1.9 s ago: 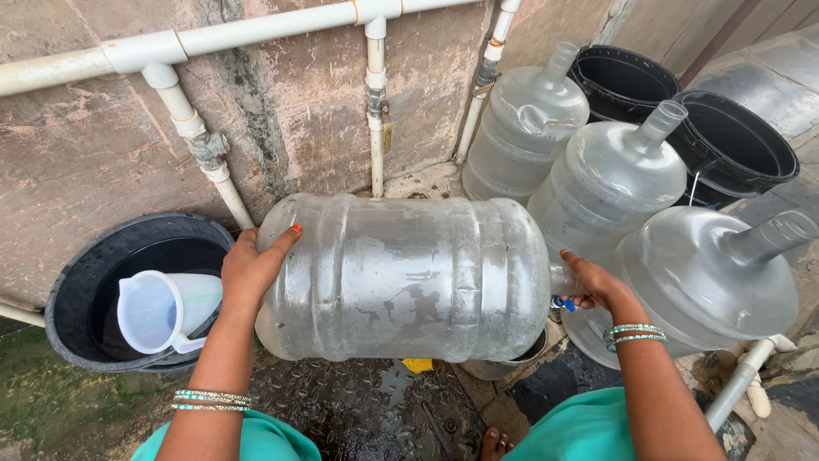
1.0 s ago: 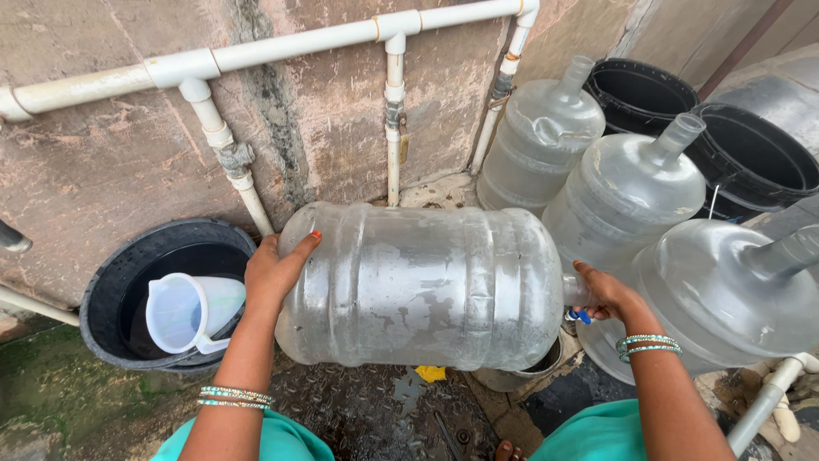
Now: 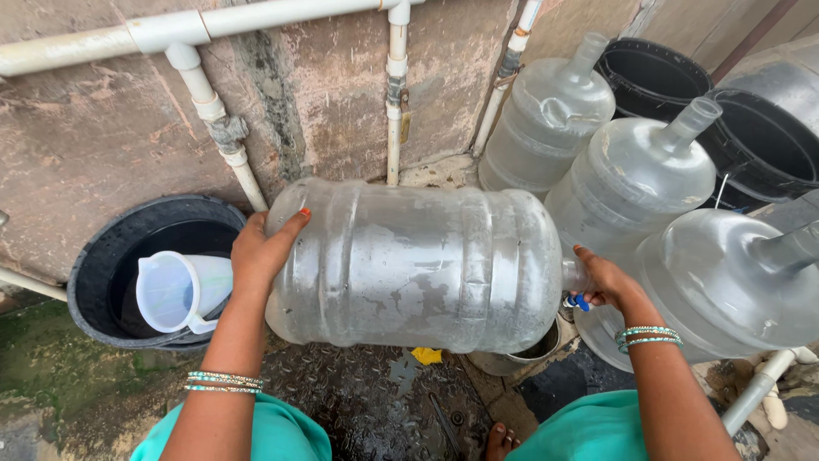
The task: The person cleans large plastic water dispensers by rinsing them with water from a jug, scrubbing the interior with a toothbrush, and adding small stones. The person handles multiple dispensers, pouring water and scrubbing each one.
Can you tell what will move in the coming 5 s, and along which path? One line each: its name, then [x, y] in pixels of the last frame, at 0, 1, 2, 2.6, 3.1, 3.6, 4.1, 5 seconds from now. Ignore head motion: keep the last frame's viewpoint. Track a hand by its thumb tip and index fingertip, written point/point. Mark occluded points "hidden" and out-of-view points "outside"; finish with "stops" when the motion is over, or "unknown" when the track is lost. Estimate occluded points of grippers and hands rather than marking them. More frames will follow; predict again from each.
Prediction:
large clear plastic water bottle: [415, 266] [414, 234] [426, 163] [418, 222] [416, 193] [421, 206] [428, 134] [412, 164]
left hand: [306, 214]/[278, 220] [315, 179]/[283, 190] [272, 144]/[259, 121] [309, 172]/[276, 183] [297, 153]/[278, 148] [310, 160]/[285, 167] [257, 135]/[255, 109] [246, 137]/[263, 141]
right hand: [581, 247]/[569, 280] [564, 221]/[560, 255] [633, 176]/[616, 173] [585, 206]/[569, 228] [589, 194]/[569, 203] [593, 199]/[571, 220] [642, 170]/[611, 169] [607, 186]/[586, 195]

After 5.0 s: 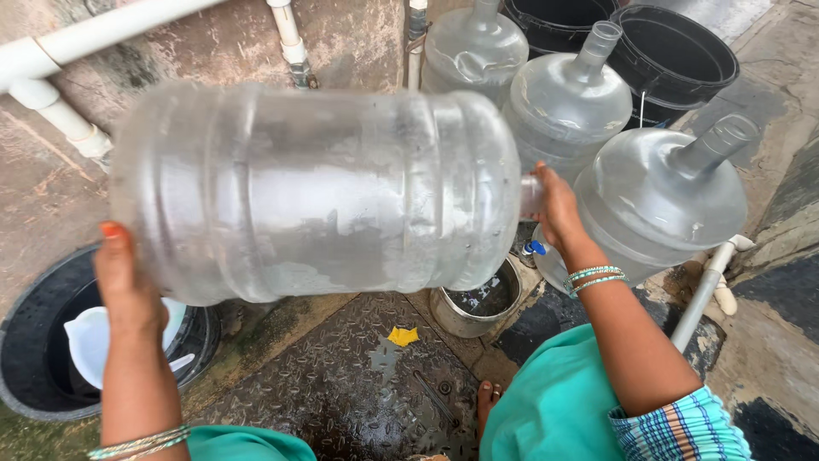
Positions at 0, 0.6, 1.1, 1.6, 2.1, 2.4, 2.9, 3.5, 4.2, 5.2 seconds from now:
large clear plastic water bottle: [326, 192] [353, 177] [350, 248] [375, 197] [382, 96] [460, 76] [600, 60] [531, 147] [537, 110] [545, 111]
left hand: [103, 222]/[146, 208] [136, 227]/[141, 203] [213, 214]/[166, 224] [391, 173]/[297, 58] [366, 125]/outside [265, 174]/[168, 66] [514, 212]/[486, 169] [502, 237]/[494, 222] [500, 233]/[490, 216] [497, 219]/[485, 210]
right hand: [543, 163]/[526, 174] [570, 158]/[553, 164] [516, 206]/[507, 216] [390, 271]/[376, 259] [361, 228]/[349, 217] [377, 236]/[364, 221] [493, 174]/[476, 165] [497, 247]/[490, 243] [499, 231]/[500, 205] [491, 218]/[481, 210]

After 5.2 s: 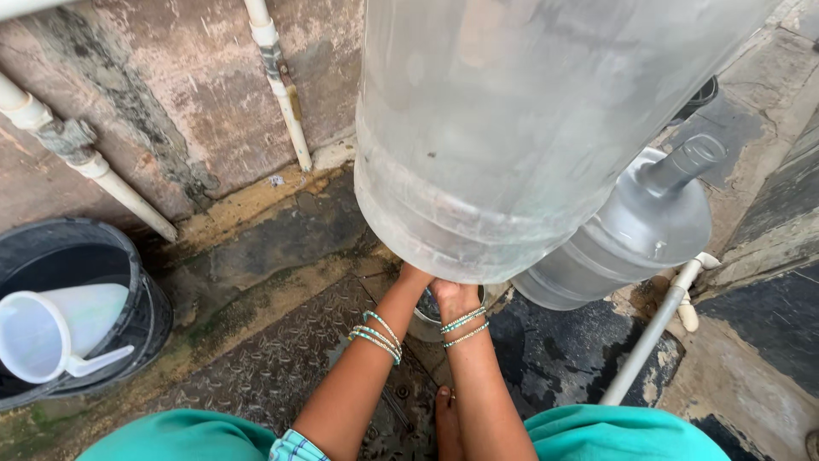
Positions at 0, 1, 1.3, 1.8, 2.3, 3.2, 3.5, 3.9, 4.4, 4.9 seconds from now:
large clear plastic water bottle: [518, 115] [453, 136] [333, 143] [308, 228] [292, 253] [279, 233] [276, 230] [273, 229] [282, 240] [277, 269]
translucent white plastic jug: [58, 333] [58, 333] [58, 333] [58, 333] [58, 333] [68, 264] [88, 282] [85, 301] [29, 240] [48, 214]
left hand: [460, 227]/[450, 217] [469, 216]/[462, 206] [482, 185]/[486, 182] [311, 157]/[368, 155] [274, 170]/[277, 203] [41, 257]/[35, 266] [59, 265]/[58, 294] [86, 291]/[67, 307] [61, 274]/[59, 257] [83, 256]/[95, 207]
right hand: [456, 225]/[447, 216] [427, 294]/[447, 286] [431, 278]/[441, 277] [461, 197]/[460, 199] [287, 174]/[308, 134] [287, 188]/[312, 148] [294, 190]/[315, 152] [292, 191]/[313, 153] [292, 195]/[302, 151] [243, 212]/[274, 168]

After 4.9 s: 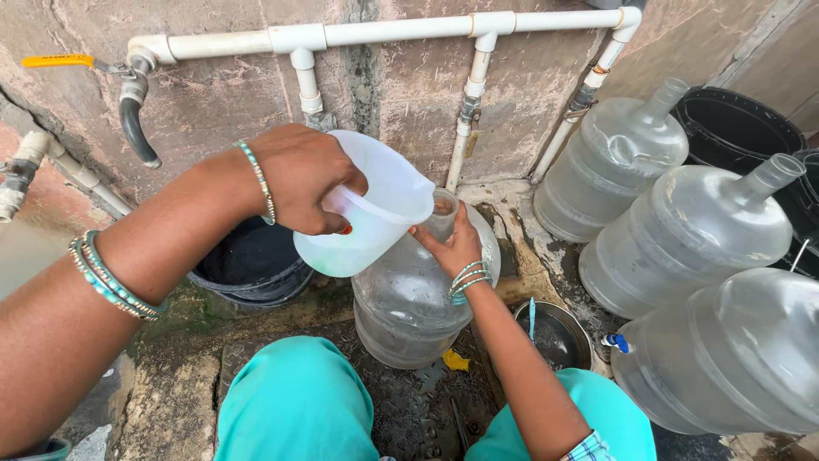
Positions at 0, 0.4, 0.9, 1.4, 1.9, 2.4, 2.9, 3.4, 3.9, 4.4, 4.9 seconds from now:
large clear plastic water bottle: [416, 288] [417, 284] [420, 284] [420, 282] [421, 279] [422, 279] [422, 281] [422, 269] [416, 270] [430, 250] [526, 206]
translucent white plastic jug: [362, 205] [369, 202] [371, 205] [384, 197] [392, 188] [405, 179] [408, 124] [266, 213] [248, 247] stops
left hand: [335, 233]/[350, 201] [359, 219]/[372, 185] [382, 207]/[374, 175] [421, 199]/[384, 157] [430, 198]/[400, 151] [439, 198]/[421, 150] [424, 208]/[447, 161] [292, 190]/[258, 198] [305, 232]/[280, 222] [364, 221]/[347, 214] [367, 178]/[343, 179]
right hand: [411, 233]/[443, 205] [406, 228]/[437, 204] [410, 225]/[445, 202] [410, 224]/[450, 197] [410, 223]/[448, 200] [411, 222]/[451, 200] [412, 222]/[455, 198] [422, 223]/[450, 201] [424, 234]/[449, 211] [476, 184]/[500, 163] [762, 205]/[732, 193]

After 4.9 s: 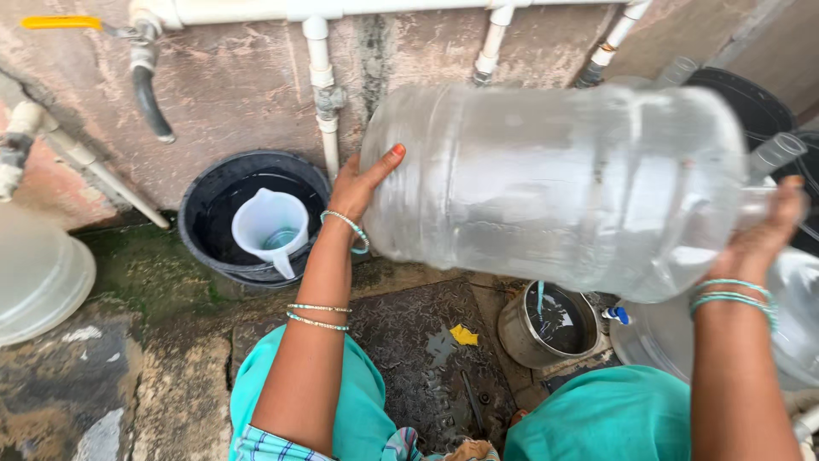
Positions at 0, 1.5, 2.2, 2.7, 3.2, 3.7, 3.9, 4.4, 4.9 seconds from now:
large clear plastic water bottle: [550, 186] [483, 201] [500, 133] [469, 202] [465, 213] [491, 133] [475, 191] [518, 136] [467, 256]
left hand: [391, 156]/[358, 158] [403, 155]/[368, 149] [368, 127]/[335, 89] [383, 140]/[341, 136] [391, 140]/[343, 151] [337, 113]/[328, 95] [395, 137]/[347, 134] [327, 112]/[350, 95] [398, 171]/[353, 183]
right hand: [783, 184]/[748, 172] [640, 243]/[616, 253] [694, 211]/[655, 201] [637, 234]/[618, 237] [631, 238]/[605, 254] [689, 220]/[662, 210] [641, 237]/[615, 250] [718, 224]/[697, 209] [635, 250]/[616, 266]

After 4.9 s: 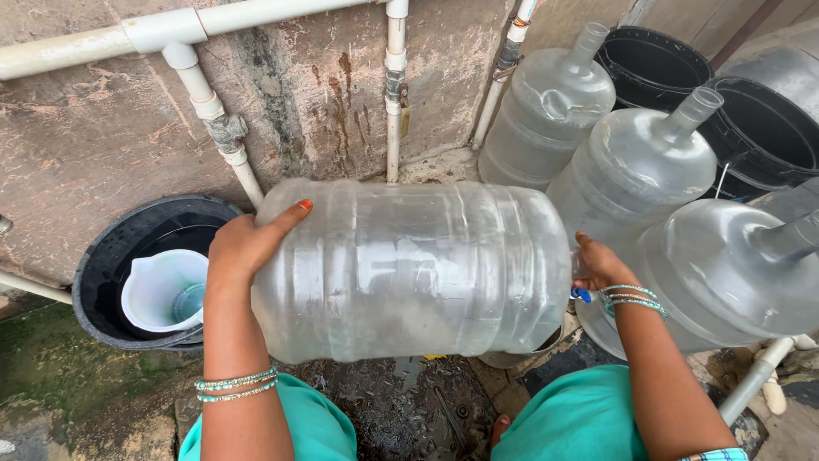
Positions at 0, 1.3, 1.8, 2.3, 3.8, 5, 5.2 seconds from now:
large clear plastic water bottle: [412, 271] [411, 142] [409, 255] [445, 207] [558, 138] [637, 158] [656, 183]
left hand: [306, 202]/[264, 222] [164, 169]/[202, 154] [290, 219]/[253, 226] [292, 189]/[248, 168] [578, 173]/[596, 6] [527, 277]/[521, 271] [535, 284]/[527, 276]
right hand: [583, 228]/[569, 247] [627, 194]/[608, 184] [585, 219]/[570, 242] [648, 200]/[619, 188] [469, 244]/[451, 228] [538, 272]/[524, 263] [537, 283]/[524, 276]

